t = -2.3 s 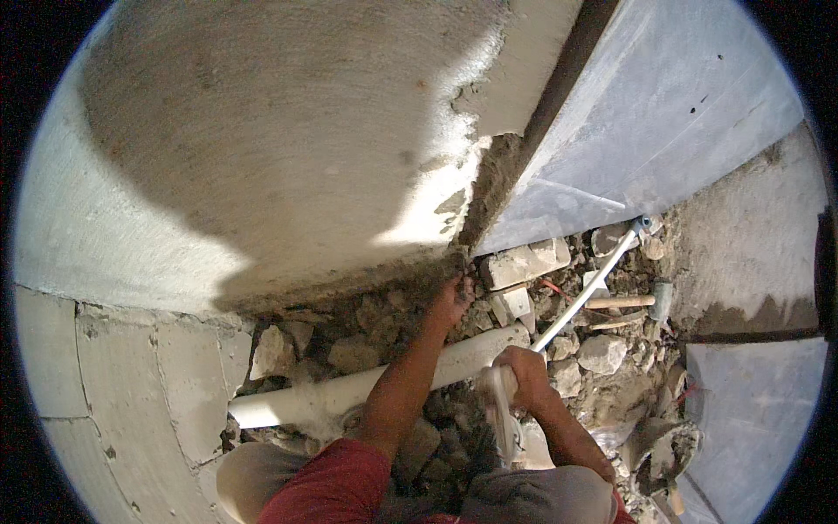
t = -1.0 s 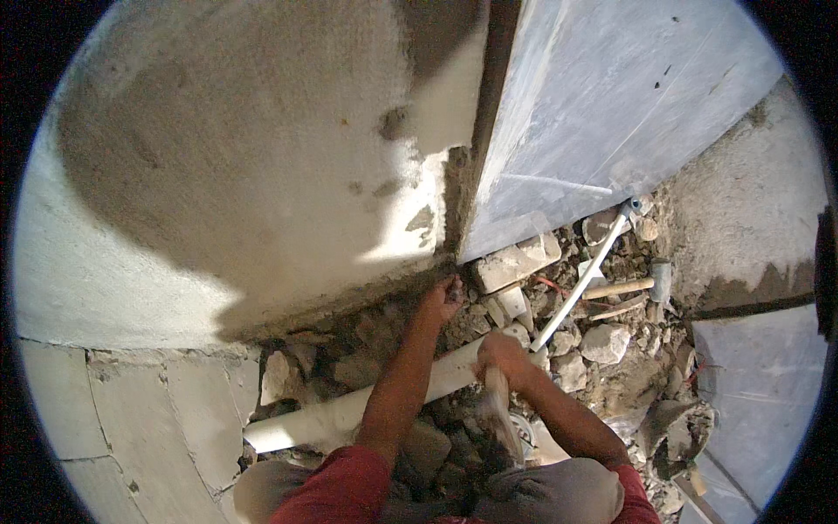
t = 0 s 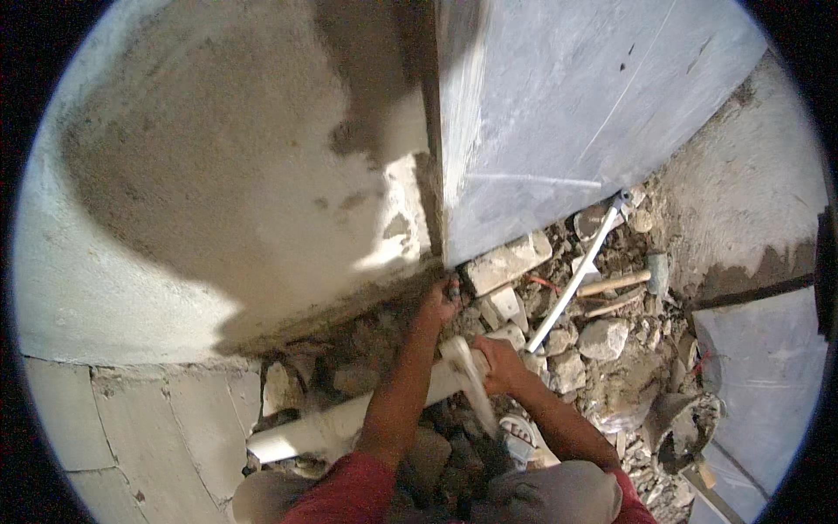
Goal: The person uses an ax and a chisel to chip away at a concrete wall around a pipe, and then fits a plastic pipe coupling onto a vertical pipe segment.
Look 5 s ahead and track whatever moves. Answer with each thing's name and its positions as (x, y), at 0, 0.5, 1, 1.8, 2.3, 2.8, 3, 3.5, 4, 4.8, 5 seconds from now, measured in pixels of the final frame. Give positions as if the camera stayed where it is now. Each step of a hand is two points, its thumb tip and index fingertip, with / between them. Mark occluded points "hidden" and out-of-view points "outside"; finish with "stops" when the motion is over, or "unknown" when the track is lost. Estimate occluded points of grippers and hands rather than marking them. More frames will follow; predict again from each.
ax with wooden handle: (469, 375) (474, 313) (520, 335) (533, 356) (528, 380) (515, 335) (519, 338) (523, 344) (600, 353) (520, 357) (479, 315)
metal chisel: (452, 287) (460, 282) (448, 300) (454, 293) (459, 292) (448, 299) (441, 300) (455, 311) (469, 289) (451, 294) (457, 291)
left hand: (452, 279)/(453, 282) (459, 273)/(461, 277) (456, 311)/(450, 307) (446, 278)/(451, 277) (452, 279)/(452, 279) (449, 284)/(454, 288) (446, 287)/(450, 295) (449, 296)/(458, 300) (458, 278)/(466, 277) (446, 286)/(452, 287) (449, 281)/(456, 281)
right hand: (473, 368)/(475, 347) (482, 347)/(488, 329) (509, 369)/(519, 357) (508, 356)/(515, 340) (491, 348)/(503, 338) (503, 364)/(512, 358) (506, 366)/(515, 360) (508, 370)/(516, 362) (543, 346)/(538, 335) (496, 360)/(502, 356) (490, 344)/(498, 333)

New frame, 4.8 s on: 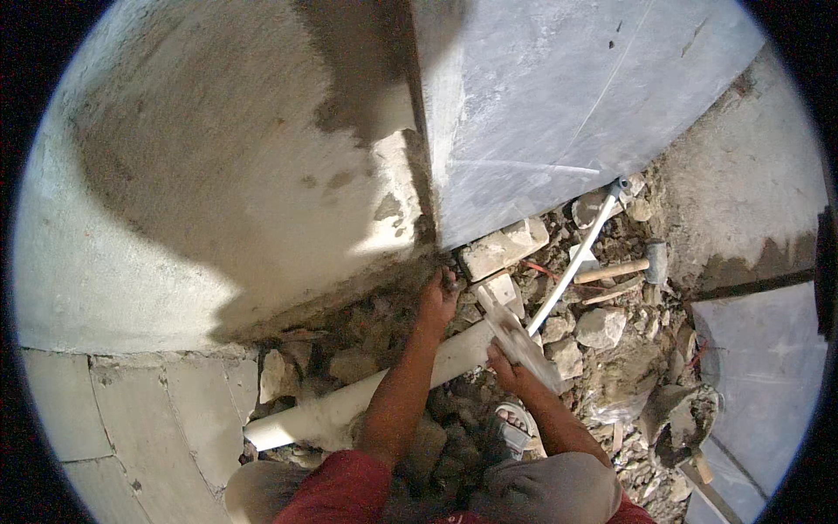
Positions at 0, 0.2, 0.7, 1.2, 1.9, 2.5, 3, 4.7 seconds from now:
ax with wooden handle: (516, 343) (475, 301) (452, 312) (485, 334) (514, 320) (483, 391) (462, 416) (434, 331)
metal chisel: (448, 279) (454, 276) (431, 281) (463, 292) (461, 290) (440, 296) (445, 294) (426, 293)
left hand: (443, 271)/(449, 272) (446, 266)/(453, 267) (430, 267)/(437, 273) (449, 288)/(454, 292) (449, 275)/(457, 277) (432, 282)/(443, 281) (437, 283)/(444, 282) (431, 275)/(439, 275)
right hand: (492, 345)/(498, 342) (487, 330)/(494, 319) (473, 347)/(479, 321) (474, 352)/(486, 340) (505, 344)/(513, 339) (481, 372)/(482, 344) (476, 371)/(465, 354) (476, 345)/(479, 331)

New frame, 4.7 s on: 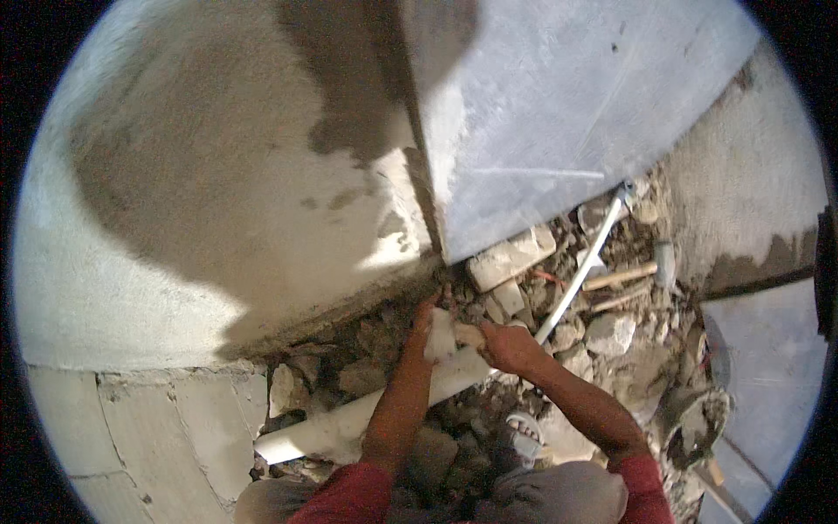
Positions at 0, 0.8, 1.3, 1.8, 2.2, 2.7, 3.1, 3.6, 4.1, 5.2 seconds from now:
ax with wooden handle: (448, 335) (441, 388) (539, 351) (575, 372) (490, 396) (476, 399) (463, 384) (472, 341) (484, 346) (474, 408)
metal chisel: (439, 296) (435, 290) (449, 289) (441, 274) (449, 287) (458, 282) (452, 284) (430, 275) (450, 294) (467, 289)
left hand: (443, 279)/(451, 278) (437, 276)/(444, 276) (442, 281)/(449, 285) (447, 296)/(443, 289) (445, 272)/(456, 274) (443, 268)/(455, 270) (451, 266)/(463, 270) (445, 291)/(440, 291) (457, 280)/(467, 286) (469, 281)/(474, 282)
right hand: (491, 349)/(494, 335) (482, 365)/(479, 347) (537, 376)/(544, 363) (568, 399)/(574, 390) (506, 391)/(505, 365) (487, 372)/(483, 351) (481, 356)/(482, 335) (490, 367)/(499, 354) (501, 371)/(509, 359) (493, 373)/(494, 358)

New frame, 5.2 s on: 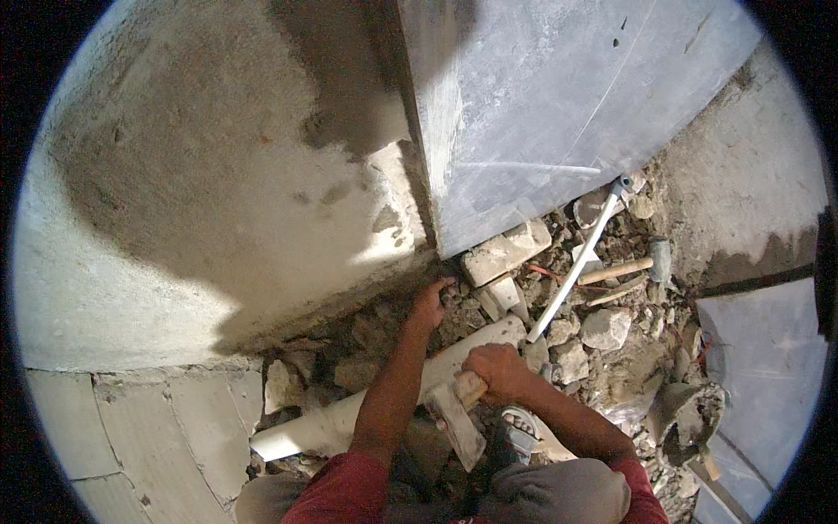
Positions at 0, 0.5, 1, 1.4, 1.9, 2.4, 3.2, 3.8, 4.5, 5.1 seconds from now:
ax with wooden handle: (458, 411) (455, 372) (457, 329) (470, 333) (642, 381) (644, 420) stops
metal chisel: (448, 292) (438, 295) (431, 291) (430, 293) (512, 340) (544, 401) hidden hidden hidden hidden
thin white pipe with gray coupling: (579, 262) (579, 262) (579, 262) (579, 262) (579, 262) (588, 260) (467, 327) (372, 262) (380, 257) (388, 211)
left hand: (450, 284)/(455, 285) (435, 280)/(448, 277) (427, 282)/(437, 277) (410, 285)/(421, 281) (509, 363)/(507, 354) (516, 419)/(521, 405) (415, 304)/(416, 287) (405, 277)/(401, 246) (413, 259)/(410, 241) (397, 234)/(408, 221)
right hand: (476, 377)/(476, 361) (487, 374)/(488, 355) (487, 346)/(495, 328) (483, 353)/(494, 341) (617, 408)/(633, 401) (563, 265)/(585, 253) (475, 315)/(486, 294) (418, 257)/(435, 240) (417, 211)/(432, 207) (425, 200)/(427, 193)

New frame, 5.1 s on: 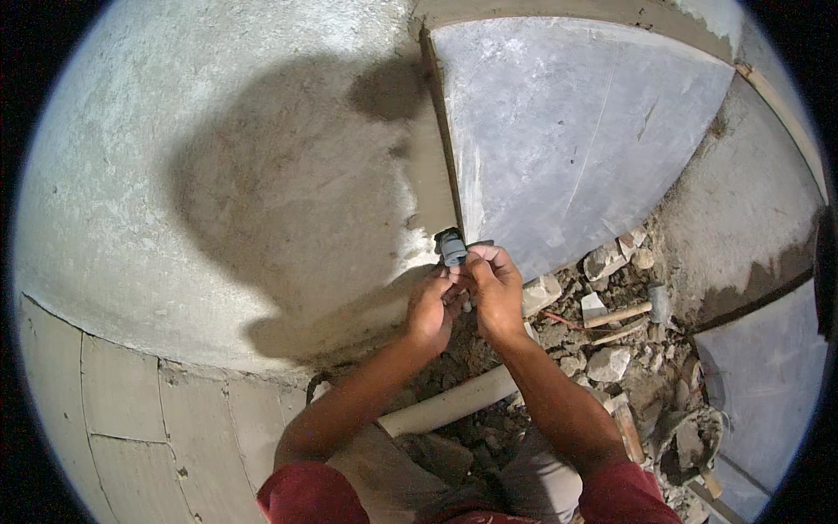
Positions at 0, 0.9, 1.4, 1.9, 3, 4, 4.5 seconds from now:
left hand: (453, 280)/(460, 272) (452, 274)/(465, 260) (446, 266)/(458, 250) (441, 251)/(459, 251) (435, 250)/(457, 247) (437, 246)/(462, 255) (440, 244)/(461, 254)
right hand: (473, 259)/(474, 255) (469, 257)/(468, 239) (491, 258)/(491, 248) (499, 271)/(497, 263) (491, 273)/(485, 248) (501, 272)/(500, 259) (497, 270)/(492, 256)

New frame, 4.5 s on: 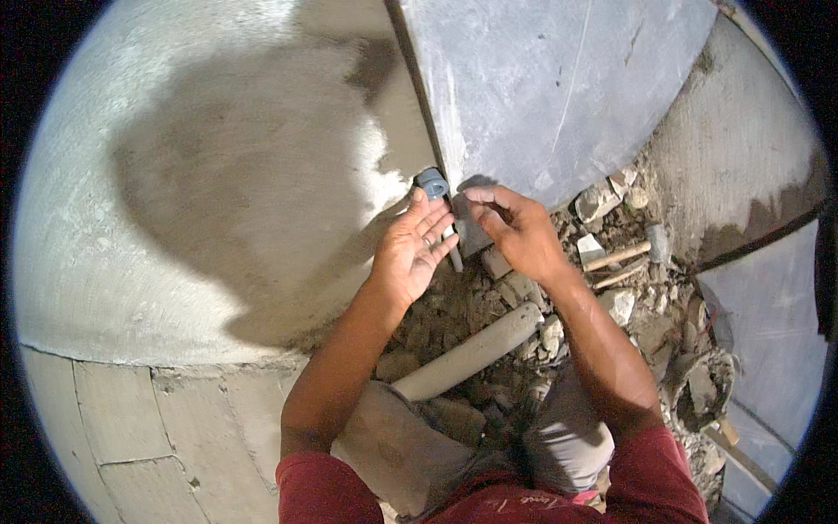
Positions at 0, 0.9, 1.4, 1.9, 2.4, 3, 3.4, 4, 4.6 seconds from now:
thin white pipe with gray coupling: (444, 220) (441, 201) (441, 202) (441, 203) (439, 205) (445, 218) stops
left hand: (415, 191)/(441, 203) (423, 198)/(445, 197) (436, 215)/(441, 204) (431, 211)/(447, 204) (415, 200)/(446, 201) (418, 206)/(441, 208) (426, 220)/(431, 211) (413, 225)/(412, 218) (491, 321)/(485, 299)
right hand: (482, 213)/(474, 198) (469, 218)/(460, 198) (471, 209)/(459, 191) (454, 223)/(444, 198) (459, 220)/(447, 203) (489, 200)/(478, 194) (488, 205)/(478, 199) (469, 215)/(463, 210) (477, 202)/(469, 200)

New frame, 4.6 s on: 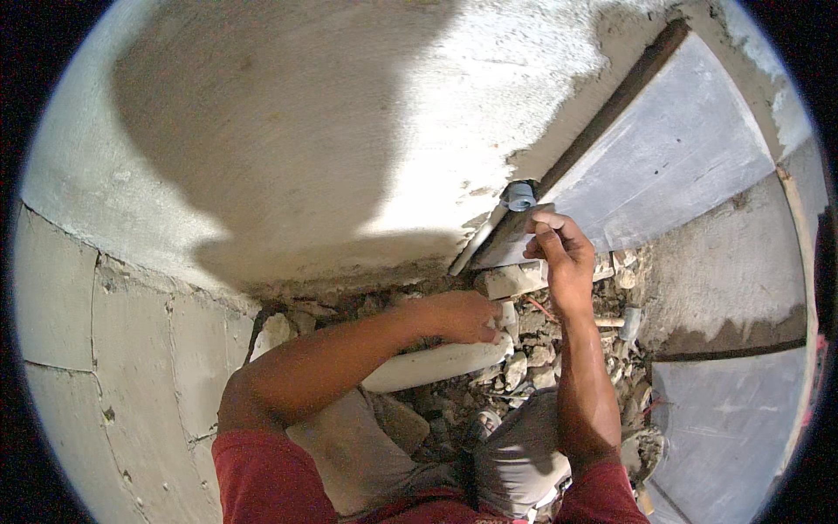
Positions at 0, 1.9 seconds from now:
left hand: (500, 338)/(495, 315) (482, 319)/(474, 294)
right hand: (543, 227)/(534, 221) (561, 228)/(553, 220)

